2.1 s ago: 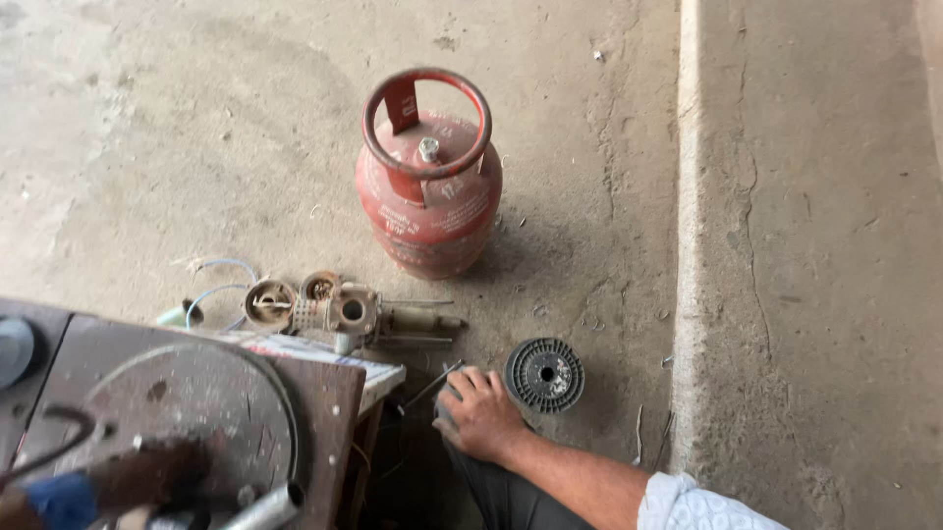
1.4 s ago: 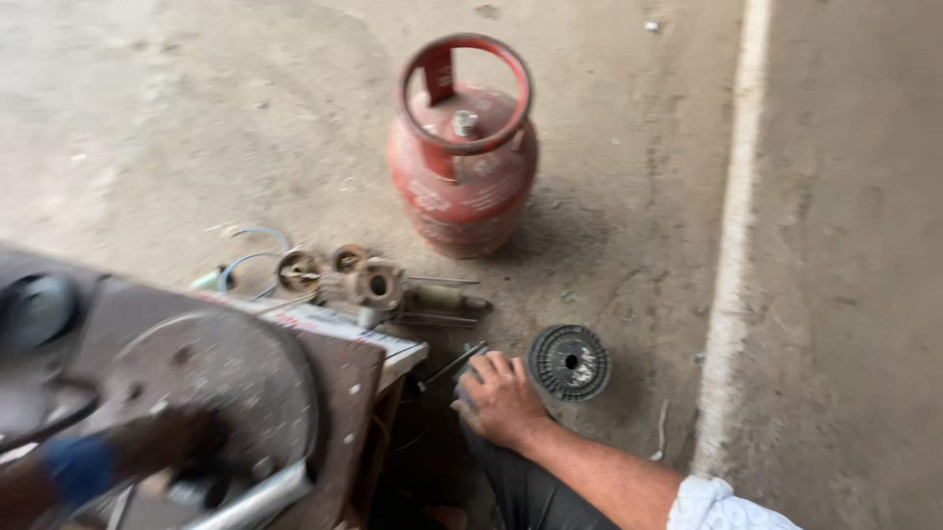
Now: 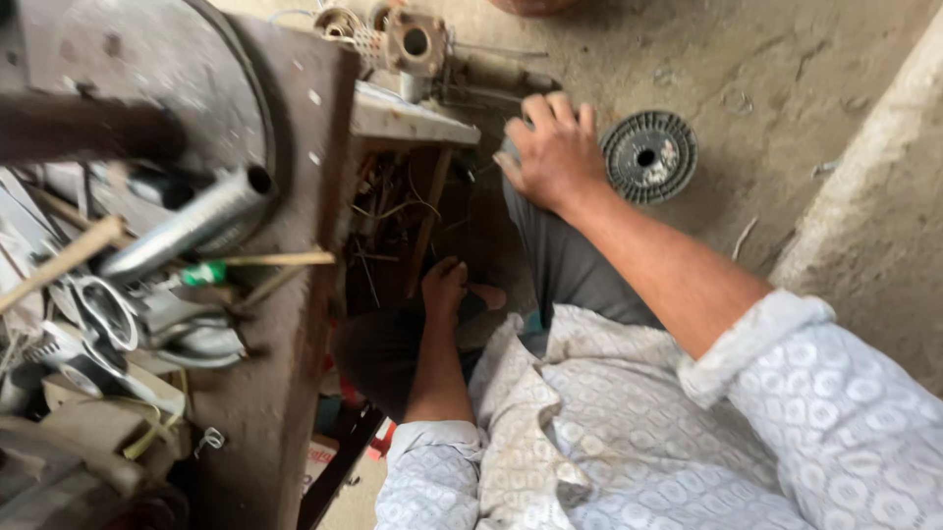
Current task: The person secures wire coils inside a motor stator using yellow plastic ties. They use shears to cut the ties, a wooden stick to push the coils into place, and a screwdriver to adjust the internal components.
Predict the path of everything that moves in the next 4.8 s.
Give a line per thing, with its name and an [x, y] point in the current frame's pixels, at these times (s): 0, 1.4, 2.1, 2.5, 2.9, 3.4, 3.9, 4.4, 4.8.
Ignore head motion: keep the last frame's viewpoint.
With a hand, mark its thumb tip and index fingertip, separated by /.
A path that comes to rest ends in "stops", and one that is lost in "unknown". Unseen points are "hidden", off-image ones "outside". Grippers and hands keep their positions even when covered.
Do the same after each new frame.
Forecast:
yellow plastic tie strip: [405, 203] [405, 203] [431, 178] [466, 203] [458, 294] [532, 310] [604, 212] [364, 379] [392, 368]
left hand: [470, 247]/[462, 240] [373, 192]/[355, 192] [425, 155]/[429, 149] [471, 191]/[488, 186] [411, 276]/[436, 255] [382, 348]/[402, 328] [422, 305]/[383, 296] [277, 458]/[237, 442] [131, 436]/[78, 437]
right hand: [489, 157]/[508, 128] [481, 163]/[499, 137] [485, 148]/[503, 120] [499, 157]/[515, 127] [467, 275]/[474, 272] outside outside [390, 354]/[379, 341] [411, 352]/[400, 342]

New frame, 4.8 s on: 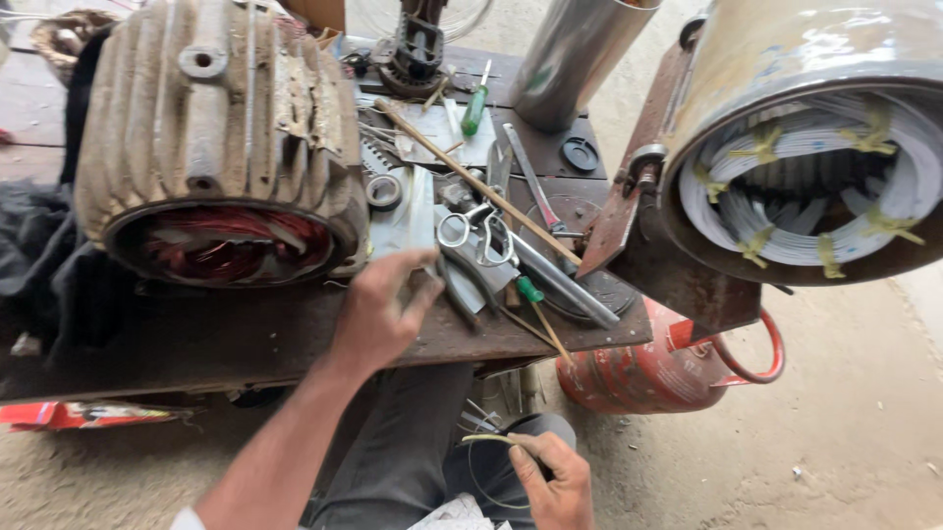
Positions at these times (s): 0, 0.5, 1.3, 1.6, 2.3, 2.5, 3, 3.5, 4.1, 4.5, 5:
yellow plastic tie strip: [486, 439] [519, 457] [649, 387] [650, 390] [686, 371] [748, 345] [838, 336] [833, 342] [753, 427] [738, 410] [725, 398]
green-handled hooked screwdriver: [528, 289] [525, 284] [516, 269] [577, 361] [749, 318] [773, 364] [735, 374] [726, 385] [748, 358] [750, 355] [750, 376]
left hand: [437, 285]/[432, 252] [531, 313]/[562, 289] [509, 292]/[502, 254] [532, 407]/[587, 336] [709, 345]/[804, 306] [732, 373]/[824, 374] [691, 393]/[775, 393] [683, 410]/[756, 404] [693, 431]/[787, 426] [695, 428]/[781, 420] [688, 449]/[788, 446]
right hand: [512, 449]/[510, 436] [547, 472]/[547, 462] [704, 289]/[722, 282] [701, 294]/[722, 282] [737, 308]/[758, 289] [766, 359]/[800, 346] [837, 351]/[922, 330] [834, 365]/[882, 354] [797, 336]/[817, 300] [797, 332]/[813, 301] [785, 320]/[797, 286]

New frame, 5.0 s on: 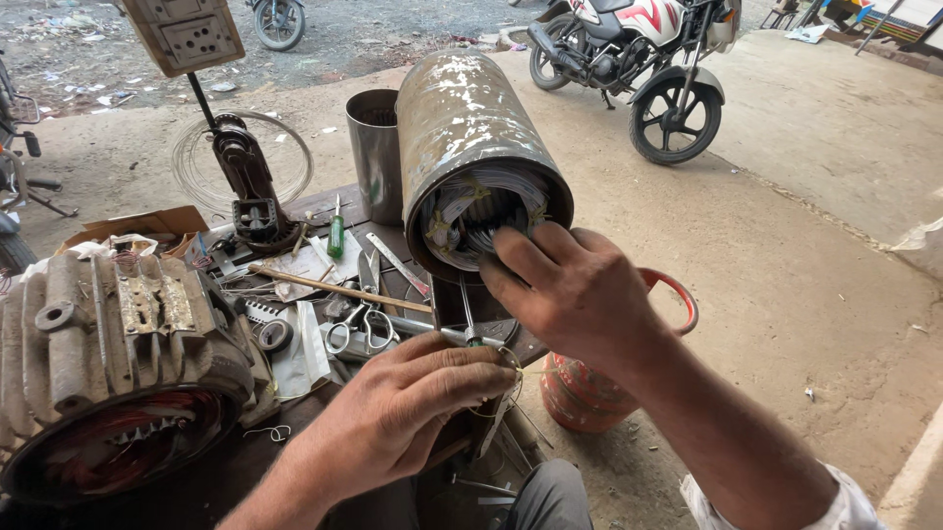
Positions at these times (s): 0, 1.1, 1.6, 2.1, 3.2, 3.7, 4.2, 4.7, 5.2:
yellow plastic tie strip: [508, 361] [502, 398] [497, 400] [498, 350] [480, 345] [471, 337] [474, 326] [468, 300] [478, 302]
green-handled hooked screwdriver: [473, 339] [401, 227] [442, 314] [416, 326] [412, 325] [421, 316] [422, 322] [438, 287] [429, 361]
left hand: [472, 408]/[503, 372] [408, 244]/[353, 181] [434, 309]/[465, 269] [447, 316]/[450, 288] [452, 300]/[444, 257] [455, 306]/[462, 240] [451, 310]/[460, 260] [458, 247]/[459, 233] [479, 331]/[463, 302]
right hand: [511, 290]/[494, 267] [504, 270]/[487, 250] [508, 277]/[498, 247] [508, 313]/[517, 277] [496, 304]/[470, 313] [480, 301]/[469, 329] [484, 318]/[460, 312] [474, 336]/[472, 320] [472, 310]/[459, 285]

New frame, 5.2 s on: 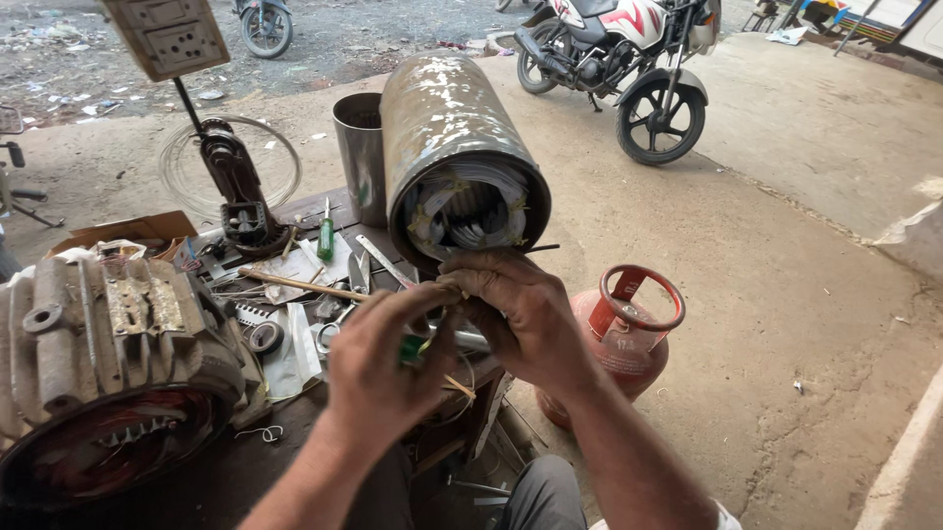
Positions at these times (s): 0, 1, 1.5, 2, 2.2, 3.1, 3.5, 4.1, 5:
yellow plastic tie strip: [460, 291] [470, 291] [476, 285] [465, 280] [454, 278] [465, 293] [451, 281] [437, 283] [461, 284]
green-handled hooked screwdriver: [413, 347] [413, 367] [436, 360] hidden hidden [422, 322] [403, 334] [417, 354] hidden
left hand: [462, 319]/[444, 290] [457, 352]/[439, 350] [485, 364]/[455, 363] [470, 336]/[455, 336] [455, 325]/[435, 337] [442, 310]/[449, 281] [434, 321]/[449, 311] [420, 335]/[447, 325] [413, 302]/[417, 281]
right hand: [456, 300]/[442, 276] [488, 261]/[488, 256] [463, 238]/[463, 256] [462, 289]/[475, 276] [452, 272]/[462, 257] [469, 307]/[459, 304] [465, 299]/[461, 277] [449, 308]/[439, 274] [481, 287]/[482, 273]

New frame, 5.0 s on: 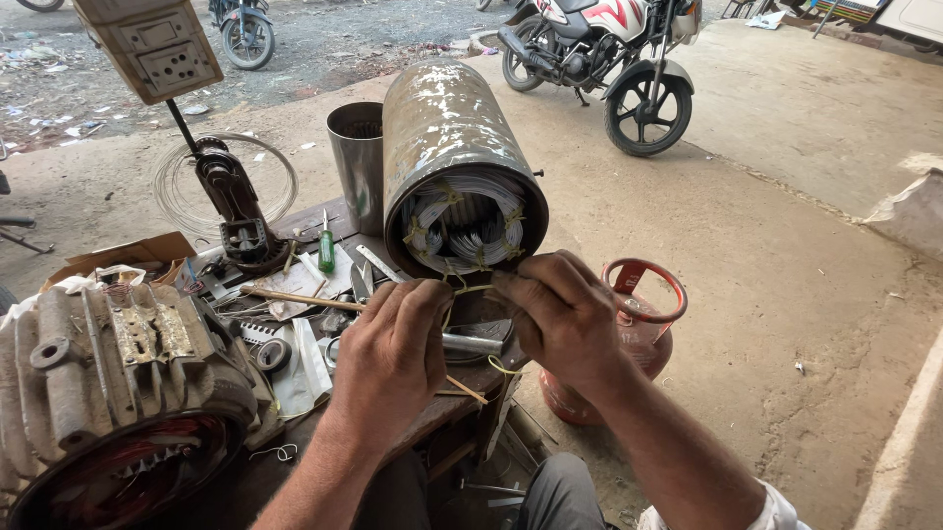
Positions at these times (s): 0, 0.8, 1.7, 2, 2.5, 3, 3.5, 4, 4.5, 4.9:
yellow plastic tie strip: [471, 289] [530, 289] [508, 280] [499, 262] [511, 264] [511, 264] [489, 272] [484, 270] [510, 261] [510, 261]
green-handled hooked screwdriver: hidden hidden hidden [321, 324] [309, 385] [317, 404] [350, 372] [358, 369] stops
large metal shears: [361, 290] [361, 290] [361, 290] [361, 290] [355, 325] [414, 360] [456, 459] [542, 487] [521, 465] [497, 487]
long thin wooden stick: [317, 300] [317, 300] [317, 300] [317, 300] [317, 300] [317, 300] [305, 309] [297, 358] stops
folded white insulation sheet: hidden hidden hidden hidden [351, 371] [351, 371] [351, 371] [351, 371] [440, 405] [399, 386]
left hand: [432, 312]/[436, 292] [453, 336]/[462, 309] [443, 312]/[455, 293] [359, 302]/[359, 281] [335, 366]/[323, 354] [346, 378]/[332, 369] [391, 342]/[363, 322] [410, 337]/[375, 319] [460, 459]/[434, 377] [378, 377]/[371, 335]
right hand: [498, 293]/[500, 279] [621, 284]/[596, 304] [561, 266]/[573, 274] [619, 347]/[633, 327] [351, 393]/[345, 357] [438, 350]/[434, 358] [479, 510]/[488, 522] outside [551, 518]/outside outside

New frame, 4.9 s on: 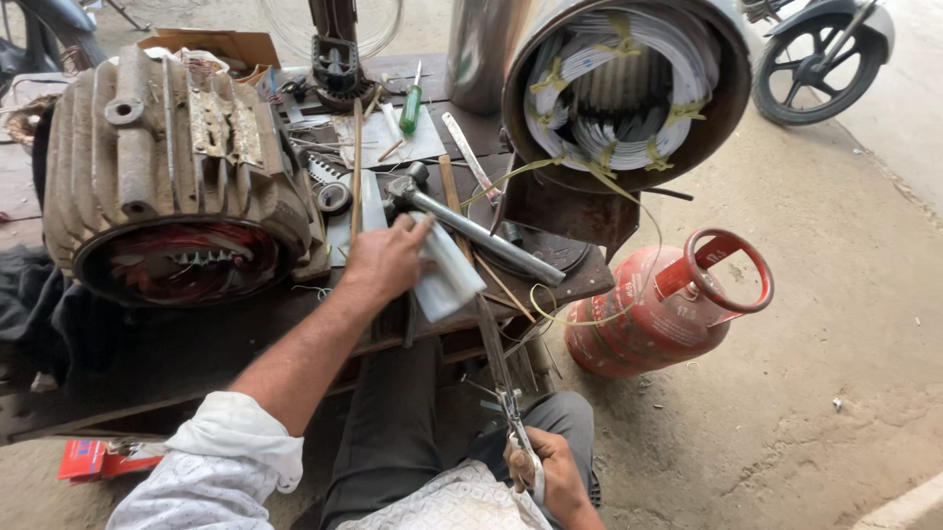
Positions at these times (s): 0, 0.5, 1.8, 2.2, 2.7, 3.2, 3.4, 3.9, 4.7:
yellow plastic tie strip: [607, 180] [584, 188] [531, 178] [542, 180] [542, 187] [436, 269] [435, 274] [390, 277] [460, 277]
green-handled hooked screwdriver: [420, 242] [422, 244] [485, 221] [493, 229] [497, 228] [333, 232] [354, 258] [333, 267] [403, 310]
large metal shears: [508, 400] [574, 432] [625, 309] [674, 308] [681, 249] [576, 333] [529, 296] [438, 199] [438, 199]
folded white insulation sheet: [442, 272] [412, 243] stops
cylindrical motor stator with white coils: [625, 74] [625, 74] [625, 74] [625, 74] [625, 74] [625, 74] [625, 74] [625, 74] [675, 24]
left hand: [423, 256]/[429, 212] [459, 228]/[446, 196] [535, 187]/[514, 155] [531, 194]/[508, 163] [531, 197]/[507, 182] [365, 207]/[342, 185] [386, 238]/[369, 211] [375, 250]/[375, 234] [436, 308]/[439, 292]
right hand: [515, 453]/[512, 463] [569, 447]/[554, 447] [544, 349]/[536, 334] [730, 391]/[704, 372] [740, 310]/[731, 325] [579, 381]/[611, 370] [523, 332]/[551, 325] [473, 296]/[488, 284] [752, 71]/[807, 15]

